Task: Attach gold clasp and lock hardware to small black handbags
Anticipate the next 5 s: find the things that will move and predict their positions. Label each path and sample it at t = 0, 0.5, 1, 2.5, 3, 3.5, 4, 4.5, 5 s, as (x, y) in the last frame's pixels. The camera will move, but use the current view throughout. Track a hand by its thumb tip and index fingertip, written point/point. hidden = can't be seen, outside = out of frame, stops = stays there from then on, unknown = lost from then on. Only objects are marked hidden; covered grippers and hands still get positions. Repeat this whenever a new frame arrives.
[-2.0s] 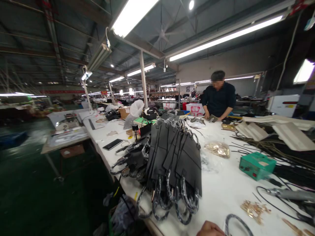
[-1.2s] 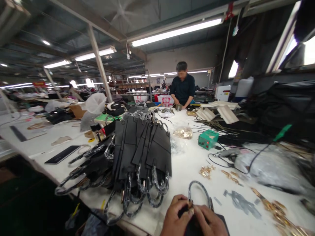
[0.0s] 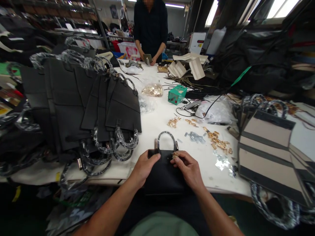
gold twist lock: (174, 157) (175, 156) (171, 156) (167, 156) (166, 156) (166, 157) (165, 156) (164, 155) (169, 152)
left hand: (160, 154)/(160, 154) (160, 155)/(161, 154) (157, 155)/(159, 155) (156, 155)/(158, 155) (156, 155)/(158, 155) (156, 156)/(157, 156) (155, 153)/(158, 153) (152, 154)/(153, 155) (155, 147)/(155, 151)
right hand: (176, 159)/(174, 156) (174, 159)/(174, 156) (172, 159)/(168, 157) (169, 159)/(167, 162) (167, 159)/(165, 157) (166, 159)/(164, 159) (165, 158)/(163, 158) (166, 161)/(165, 156) (196, 122)/(194, 122)

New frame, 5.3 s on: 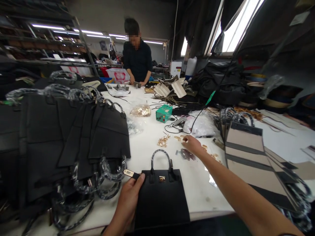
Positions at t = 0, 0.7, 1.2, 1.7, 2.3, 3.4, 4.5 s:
black handbag panel with beige lining: (161, 198) (155, 205) (151, 209) (149, 211) (149, 209) (151, 206) (157, 209)
small gold clasp: (183, 140) (144, 200) (146, 191) (144, 190) (142, 188) (144, 186) (145, 190)
left hand: (144, 175)/(148, 179) (141, 182)/(144, 187) (140, 182)/(141, 194) (140, 185)/(143, 189) (139, 185)/(143, 184) (139, 185)/(143, 181) (140, 183)/(141, 181)
right hand: (184, 143)/(184, 143) (148, 200)/(147, 201) (147, 193)/(151, 196) (145, 192)/(148, 200) (144, 192)/(146, 189) (146, 189)/(145, 187) (149, 200)/(149, 200)

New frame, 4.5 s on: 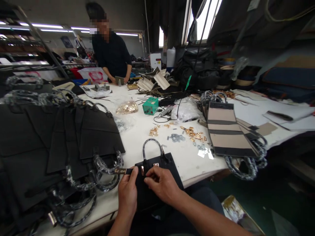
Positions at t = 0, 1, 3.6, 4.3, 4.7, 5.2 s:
black handbag panel with beige lining: (157, 184) (157, 180) (151, 193) (150, 199) (148, 201) (148, 201)
small gold clasp: hidden (177, 154) hidden (157, 170) (154, 171) (154, 171)
left hand: (137, 167)/(138, 167) (138, 167)/(138, 171) (159, 178)/(158, 167) (158, 167)/(157, 168) (158, 168)/(157, 167) (152, 171)/(160, 162)
right hand: (148, 177)/(147, 178) (179, 155)/(178, 151) unknown

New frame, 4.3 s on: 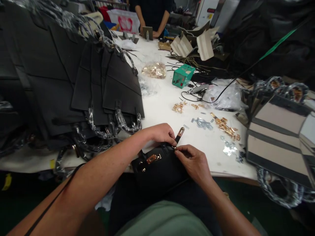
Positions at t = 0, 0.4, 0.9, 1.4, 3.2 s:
black handbag panel with beige lining: (160, 170) (157, 172) (157, 172) (159, 177) (174, 176)
left hand: (176, 146)/(173, 145) (175, 146)/(173, 145) (169, 147)/(177, 141) (169, 151)/(175, 145) (190, 125)/(185, 110)
right hand: (177, 151)/(176, 151) (173, 150)/(171, 150) (173, 150)/(172, 150) (174, 155)/(172, 153) (166, 182)/(164, 182)

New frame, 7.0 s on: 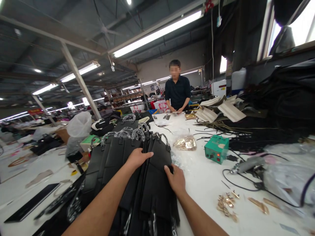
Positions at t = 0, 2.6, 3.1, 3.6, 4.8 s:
stack of small black handbag panels: (157, 180) hidden outside stops
small gold clasp: hidden (260, 203) (260, 203) (258, 199) outside

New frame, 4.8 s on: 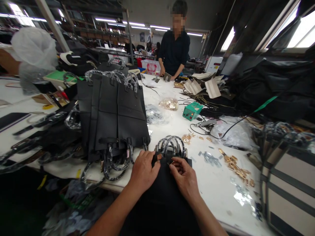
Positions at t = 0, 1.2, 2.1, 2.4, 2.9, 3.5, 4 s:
small gold clasp: (173, 163) (168, 168) (169, 165) (166, 165) (166, 164) (164, 161) (161, 160)
left hand: (156, 160)/(157, 154) (158, 163)/(159, 157) (164, 168)/(167, 162) (161, 165)/(163, 160) (160, 162)/(160, 157) (159, 161)/(159, 156) (157, 157)/(154, 151)
right hand: (172, 165)/(172, 159) (167, 169)/(167, 166) (169, 167)/(169, 165) (167, 167)/(166, 165) (168, 164)/(166, 164) (165, 162)/(167, 163) (185, 153)/(183, 155)

